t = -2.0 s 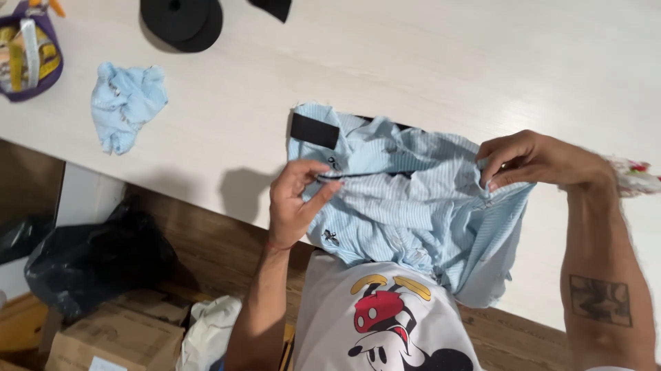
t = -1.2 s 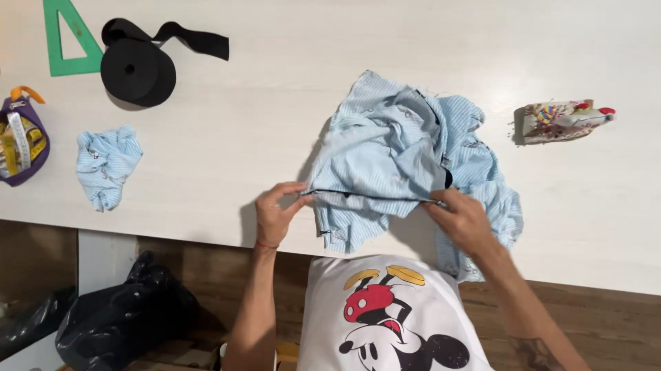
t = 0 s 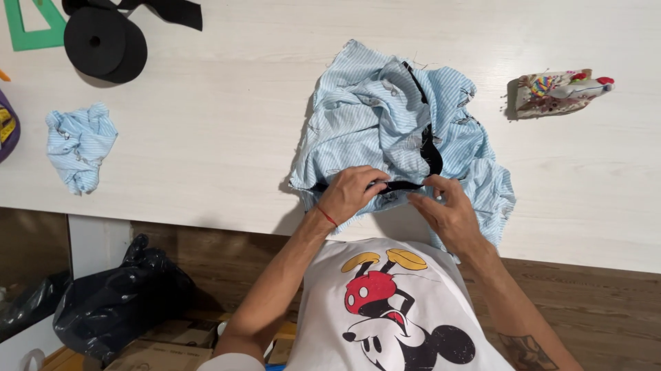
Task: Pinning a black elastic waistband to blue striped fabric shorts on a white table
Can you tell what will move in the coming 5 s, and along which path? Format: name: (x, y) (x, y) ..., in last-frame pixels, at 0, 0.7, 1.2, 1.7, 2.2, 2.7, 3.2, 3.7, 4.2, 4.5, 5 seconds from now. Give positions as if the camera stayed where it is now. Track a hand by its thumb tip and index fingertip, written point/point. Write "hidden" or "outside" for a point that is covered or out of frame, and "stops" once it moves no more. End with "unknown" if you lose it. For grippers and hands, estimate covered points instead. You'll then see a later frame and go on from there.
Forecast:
black elastic waistband: (405, 185) (436, 148) (435, 147) (432, 144) (436, 149) (438, 153) (437, 148) (435, 145) stops
left hand: (388, 186)/(389, 180) (393, 185)/(403, 160) (398, 200)/(407, 171) (398, 195)/(401, 175) (398, 203)/(400, 176) (396, 194)/(398, 169) (394, 194)/(394, 168) (391, 194)/(389, 167) (393, 196)/(388, 168) (393, 195)/(389, 167) (387, 193)/(388, 171)
right hand: (417, 199)/(411, 197) (400, 191)/(407, 187) (401, 197)/(408, 190) (404, 188)/(413, 170) (398, 197)/(410, 181) (402, 198)/(403, 188) (409, 194)/(408, 191) (437, 170)/(442, 172) (408, 191)/(406, 193) (407, 192)/(407, 193) (399, 199)/(402, 200)

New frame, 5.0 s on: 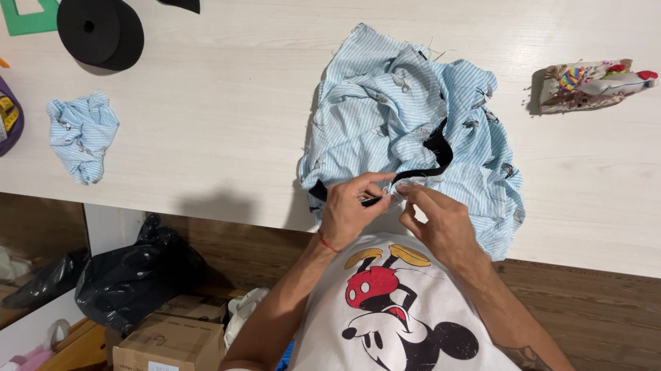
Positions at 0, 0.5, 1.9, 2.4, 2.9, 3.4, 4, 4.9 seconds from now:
blue striped fabric shorts: (411, 134) (408, 133) (408, 133) (410, 133) (410, 133) (412, 132) (412, 133) (408, 150)
black elastic waistband: (441, 151) (438, 151) (435, 148) (435, 148) (436, 145) (430, 149) (412, 173) (374, 171)
left hand: (391, 198)/(393, 175) (383, 193)/(387, 170) (377, 194)/(375, 160) (376, 192)/(376, 159) (378, 193)/(378, 163) (380, 194)/(383, 165) (383, 204)/(381, 168) (323, 204)/(326, 172)
right hand: (404, 204)/(407, 207) (395, 203)/(399, 210) (397, 181)/(393, 179) (400, 181)/(396, 178) (400, 179)/(397, 177) (398, 186)/(392, 185) (416, 176)/(417, 162) (439, 189)/(443, 190)

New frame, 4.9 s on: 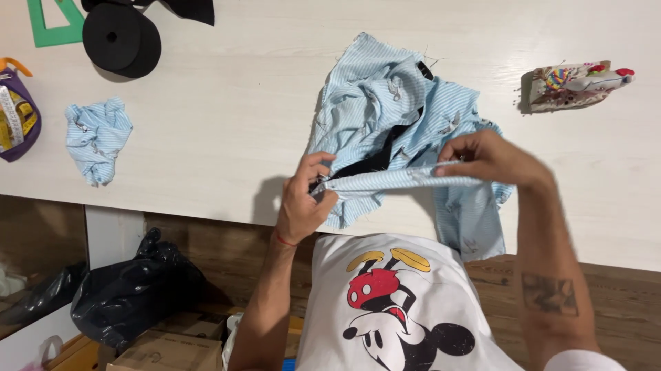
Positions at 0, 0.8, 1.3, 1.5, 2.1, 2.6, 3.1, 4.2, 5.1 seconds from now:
blue striped fabric shorts: (408, 139) (360, 167) (370, 169) (360, 163) (329, 152) (338, 147) (332, 145) (351, 171) (353, 175)
black elastic waistband: (377, 160) (313, 110) (289, 100) (283, 104) (313, 71) (261, 106) (260, 105) (264, 120) (323, 127)
left hand: (328, 192)/(332, 160) (223, 149)/(219, 131) (193, 159)/(187, 132) (192, 162)/(188, 144) (295, 67)/(299, 47) (340, 100)/(343, 85) (331, 113)/(329, 78) (372, 148)/(377, 142) (225, 130)/(237, 118)
right hand: (438, 176)/(442, 178) (459, 242)/(466, 240) unknown

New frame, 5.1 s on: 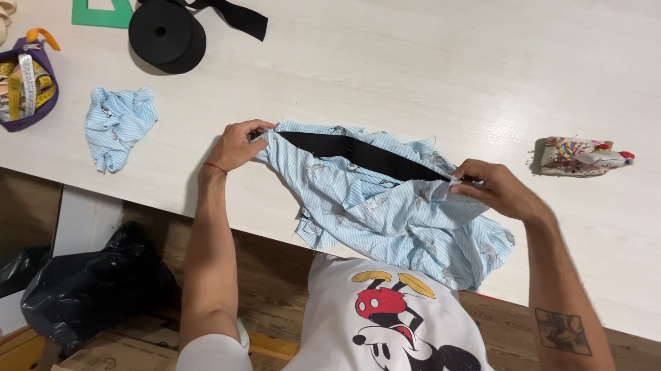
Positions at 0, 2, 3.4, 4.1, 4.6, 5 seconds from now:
blue striped fabric shorts: (382, 204) (409, 182) (405, 192) (380, 188) stops
black elastic waistband: (362, 155) (425, 128) (423, 174) (407, 173) (400, 165) (395, 167)
left hand: (264, 141)/(276, 131) (190, 114)/(179, 98) (235, 172)/(228, 146) (290, 159)/(298, 148) (290, 156)/(292, 143) (288, 159)/(287, 140)

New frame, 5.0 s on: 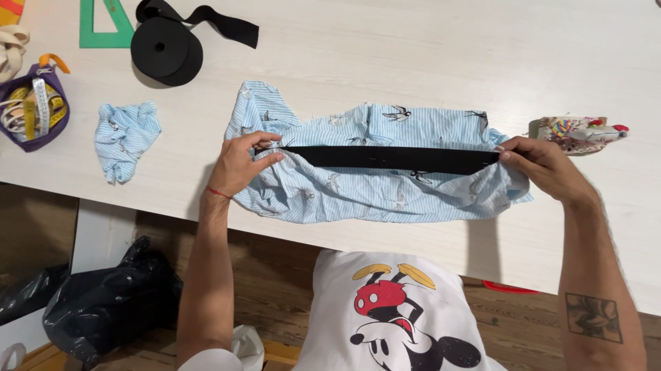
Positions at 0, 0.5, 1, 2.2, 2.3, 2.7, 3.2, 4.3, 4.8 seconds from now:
blue striped fabric shorts: (377, 177) (375, 181) (372, 180) (390, 175) (394, 172) (397, 185) (396, 183) (384, 168) (376, 154)
black elastic waistband: (387, 158) (386, 163) (383, 162) (406, 148) (410, 145) (408, 163) (407, 162) (397, 150) (404, 162)
left hand: (282, 157)/(281, 139) (284, 166)/(277, 152) (283, 168)/(275, 160) (249, 157)/(244, 150) (237, 153)/(232, 147) (226, 165)/(220, 161) (232, 163)/(226, 158) (308, 178)/(304, 171) (297, 184)/(294, 178)
right hand: (504, 155)/(496, 158) (488, 175)/(491, 163) (491, 175)/(505, 164) (579, 142)/(584, 142) (605, 137)/(610, 137) (609, 158)/(612, 160) (599, 151)/(601, 155) (325, 195)/(328, 188) (330, 177)/(335, 149)

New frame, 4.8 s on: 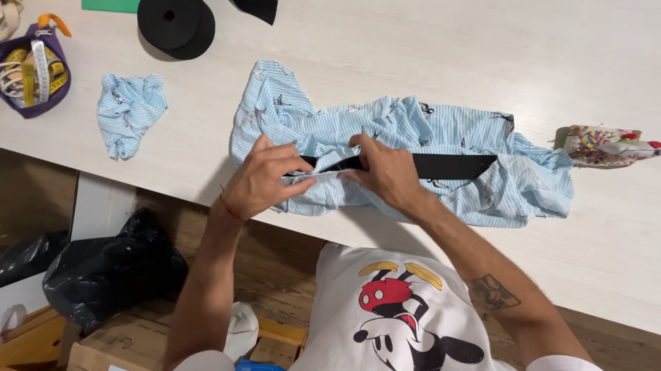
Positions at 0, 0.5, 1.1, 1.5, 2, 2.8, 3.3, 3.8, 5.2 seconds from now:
blue striped fabric shorts: (398, 155) (391, 177) (393, 179) (395, 168) (390, 169) (387, 173) (397, 173) (402, 143) (406, 146)
black elastic waistband: (429, 166) (391, 162) (388, 163) (385, 156) (429, 158) (422, 160) (434, 156) (466, 167) (459, 193)
left hand: (313, 181)/(310, 175) (293, 166)/(287, 162) (291, 164)/(285, 163) (285, 160)/(279, 159) (283, 162)/(276, 160) (284, 160)/(278, 157) (387, 149)/(391, 129) (463, 177)/(464, 162) (472, 204)/(474, 177)
right hand: (346, 173)/(354, 145) (481, 141)/(483, 136) (473, 185)/(478, 177) (527, 148)/(528, 151) (522, 202)/(512, 207) (496, 204)/(496, 201) (491, 199)/(487, 200) (491, 212)/(483, 209) (483, 197)/(487, 188)

